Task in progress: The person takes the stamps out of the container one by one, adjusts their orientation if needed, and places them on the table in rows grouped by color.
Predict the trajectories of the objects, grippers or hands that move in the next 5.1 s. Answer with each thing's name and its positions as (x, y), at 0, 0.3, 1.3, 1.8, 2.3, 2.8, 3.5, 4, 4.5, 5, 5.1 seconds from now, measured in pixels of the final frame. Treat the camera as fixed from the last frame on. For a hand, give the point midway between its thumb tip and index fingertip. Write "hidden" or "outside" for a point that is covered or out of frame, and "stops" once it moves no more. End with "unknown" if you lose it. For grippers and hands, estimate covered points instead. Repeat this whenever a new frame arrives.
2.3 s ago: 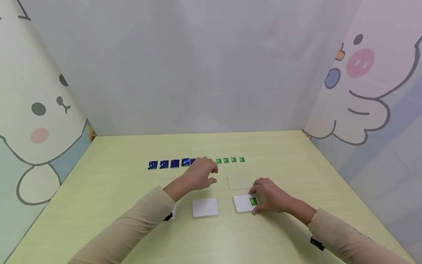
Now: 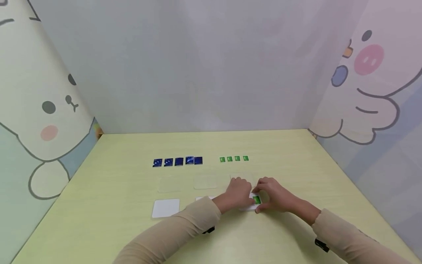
green stamp: (257, 199) (257, 199) (258, 200) (257, 199) (257, 199) (257, 197) (252, 196) (251, 196) (250, 196) stops

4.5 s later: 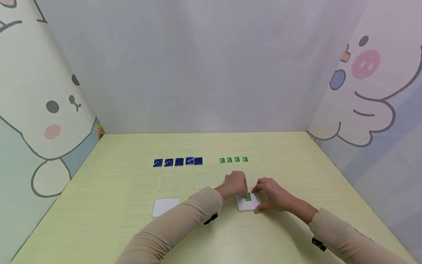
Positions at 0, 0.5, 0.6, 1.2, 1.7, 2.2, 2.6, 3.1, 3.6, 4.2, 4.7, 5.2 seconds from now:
green stamp: (249, 197) (247, 198) (246, 197) (245, 197) (243, 193) (238, 190) (233, 187) (232, 185) (230, 184) (229, 181) (226, 179) (224, 178)
left hand: (247, 197) (246, 197) (246, 197) (245, 196) (243, 193) (238, 189) (234, 187) (232, 185) (230, 184) (229, 181) (226, 180) (225, 178)

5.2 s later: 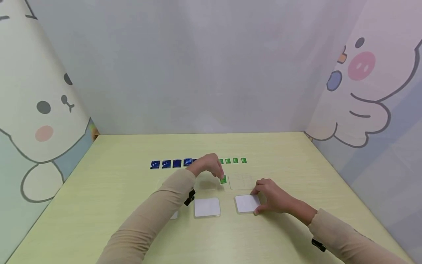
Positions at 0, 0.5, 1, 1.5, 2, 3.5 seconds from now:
green stamp: (223, 180) (220, 176) (217, 171) (215, 170) (214, 167) (213, 162)
left hand: (224, 179) (221, 175) (216, 170) (215, 169) (214, 166) (213, 162)

